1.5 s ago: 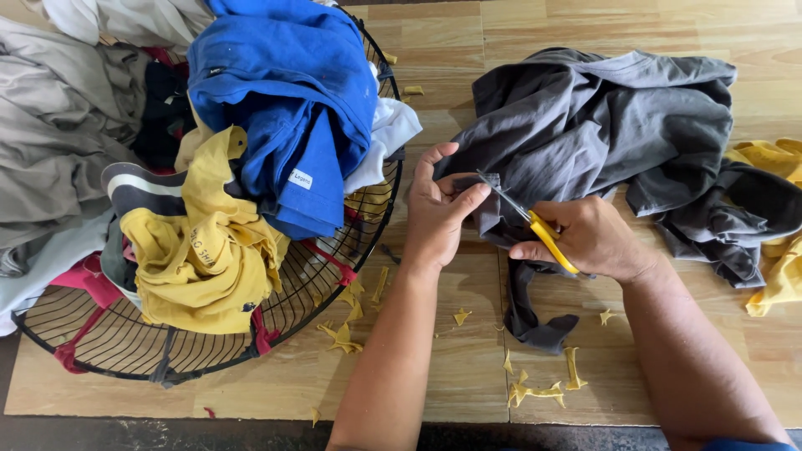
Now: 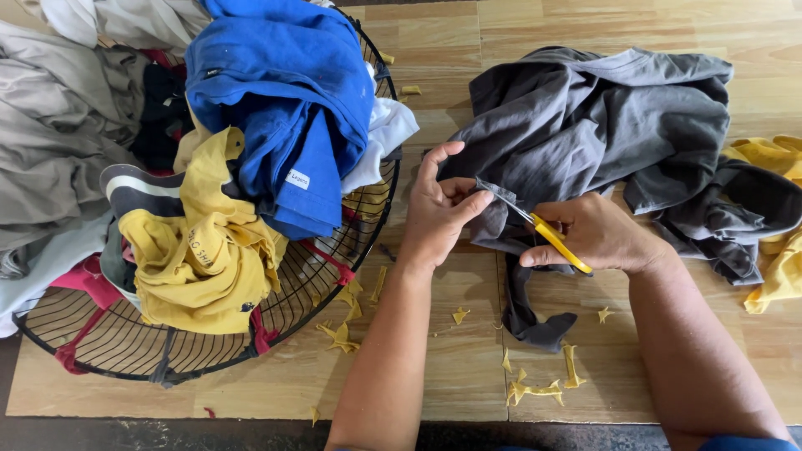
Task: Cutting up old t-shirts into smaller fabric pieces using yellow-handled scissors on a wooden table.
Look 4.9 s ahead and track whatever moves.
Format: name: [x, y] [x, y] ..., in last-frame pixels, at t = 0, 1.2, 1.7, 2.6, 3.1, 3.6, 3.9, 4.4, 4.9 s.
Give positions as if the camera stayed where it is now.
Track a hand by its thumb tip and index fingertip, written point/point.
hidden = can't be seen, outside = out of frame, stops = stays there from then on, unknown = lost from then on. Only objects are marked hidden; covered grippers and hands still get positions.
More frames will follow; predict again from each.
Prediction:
yellow-handled scissors: [539, 224] [543, 223] [539, 226] [539, 225] [549, 227] [544, 230] [545, 232] [541, 236] [536, 243]
left hand: [489, 197]/[459, 145] [496, 196]/[487, 188] [496, 202]/[493, 198] [487, 197]/[495, 200] [488, 209]/[487, 203] [497, 222]/[494, 217] [493, 226]/[492, 216] [489, 237]/[489, 228] [489, 242]/[488, 236]
right hand: [527, 270]/[552, 244] [531, 261]/[546, 241] [527, 275]/[549, 235] [527, 268]/[546, 240] [542, 268]/[557, 244] [539, 277]/[550, 236] [542, 276]/[553, 239] [547, 278]/[550, 237] [541, 286]/[550, 248]

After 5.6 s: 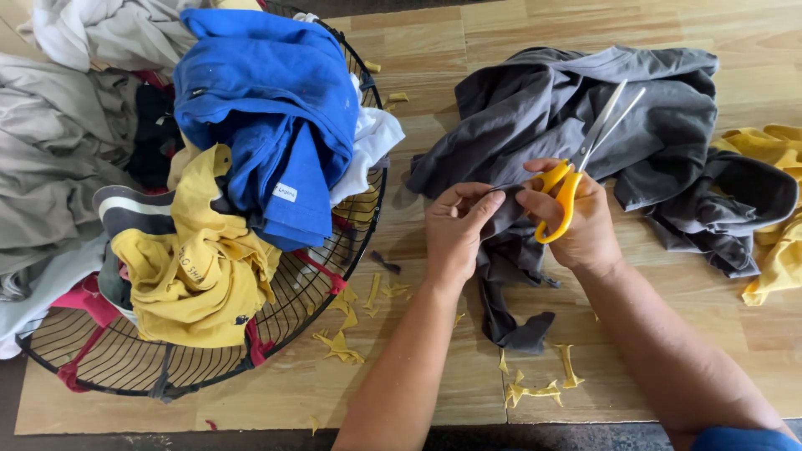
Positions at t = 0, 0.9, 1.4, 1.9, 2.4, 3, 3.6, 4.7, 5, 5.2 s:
yellow-handled scissors: [575, 173] [571, 181] [574, 177] [549, 211] [540, 217] [560, 180] [583, 175] [557, 236] [549, 241] [547, 238]
left hand: [501, 196]/[491, 189] [511, 199]/[474, 162] [501, 198]/[469, 159] [498, 202]/[493, 194] [494, 206]/[479, 176] [488, 205]/[474, 145] [506, 197]/[498, 198] [490, 197]/[459, 169] [501, 199]/[464, 171] [505, 202]/[470, 168]
right hand: [517, 199]/[530, 167] [516, 198]/[525, 166] [509, 199]/[529, 163] [504, 210]/[517, 172] [508, 209]/[513, 174] [519, 219]/[519, 177] [522, 198]/[536, 171] [545, 287]/[558, 234] [530, 279]/[543, 227] [529, 278]/[543, 224]

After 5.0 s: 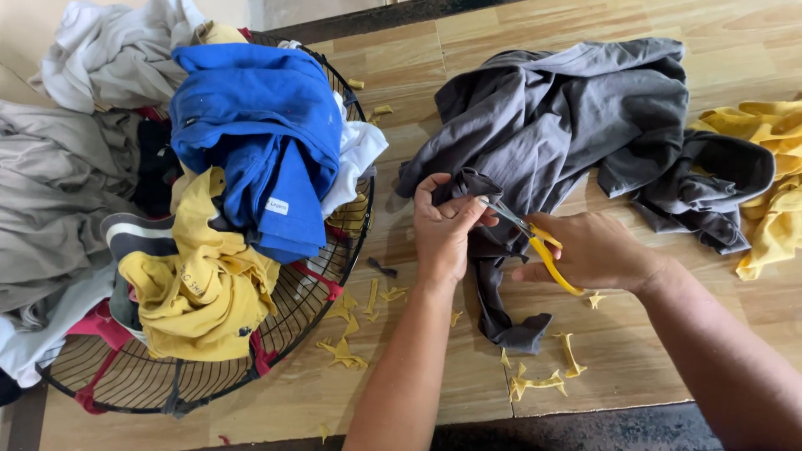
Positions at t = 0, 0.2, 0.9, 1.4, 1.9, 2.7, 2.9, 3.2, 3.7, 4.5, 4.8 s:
yellow-handled scissors: [534, 238] [532, 235] [526, 235] [528, 238] [527, 238] [528, 233] [528, 234] [527, 230] [527, 233] [569, 208] [568, 205]
left hand: [483, 201]/[446, 178] [487, 204]/[452, 175] [492, 211]/[462, 188] [500, 213]/[471, 188] [498, 214]/[473, 188] [493, 209]/[470, 189] [498, 213]/[473, 190] [495, 208]/[473, 191] [495, 211]/[470, 188] [517, 213]/[482, 178] [503, 209]/[483, 180]
right hand: [518, 276]/[529, 225] [517, 275]/[528, 221] [512, 272]/[527, 219] [510, 279]/[529, 228] [509, 277]/[524, 217] [515, 264]/[524, 210] [510, 264]/[524, 210] [514, 262]/[529, 210] [515, 267]/[526, 213] [516, 231]/[528, 199] [518, 229]/[530, 192]

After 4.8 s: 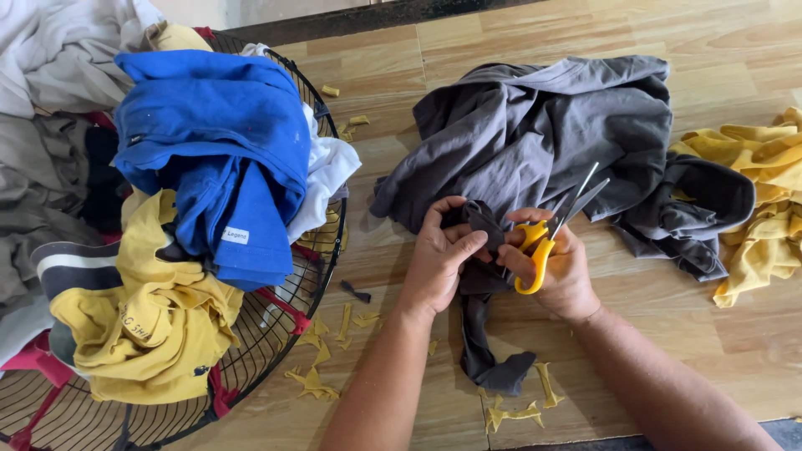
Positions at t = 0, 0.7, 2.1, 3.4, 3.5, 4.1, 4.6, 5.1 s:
yellow-handled scissors: [550, 232] [546, 232] [499, 273] [500, 261] [500, 261] [543, 216] [560, 216] [548, 214]
left hand: [484, 234]/[463, 202] [475, 246]/[466, 218] [440, 215]/[403, 180] [468, 236]/[389, 179] [468, 234]/[388, 177] [486, 242]/[466, 184] [475, 232]/[479, 223] [367, 189]/[386, 181]
right hand: [499, 254]/[512, 217] [497, 259]/[503, 222] [492, 303]/[513, 320] [486, 285]/[513, 310] [488, 286]/[515, 312] [489, 246]/[500, 216] [501, 244]/[518, 192] [515, 257]/[499, 212]

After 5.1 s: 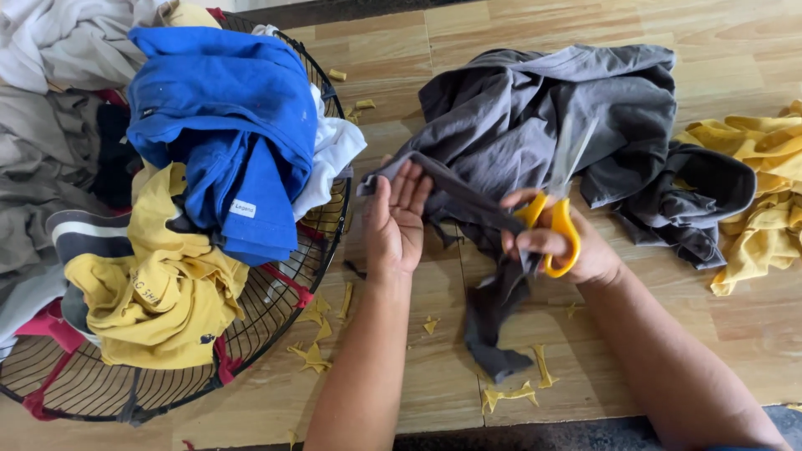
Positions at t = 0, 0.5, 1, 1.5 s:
yellow-handled scissors: [556, 200] [627, 164] [629, 163] [633, 169]
left hand: [380, 172]/[399, 164] [452, 191]/[465, 191] [501, 226]/[497, 220] [432, 201]/[398, 166]
right hand: [522, 242]/[508, 199] [592, 179]/[588, 147] [619, 174]/[588, 145] [600, 170]/[599, 151]

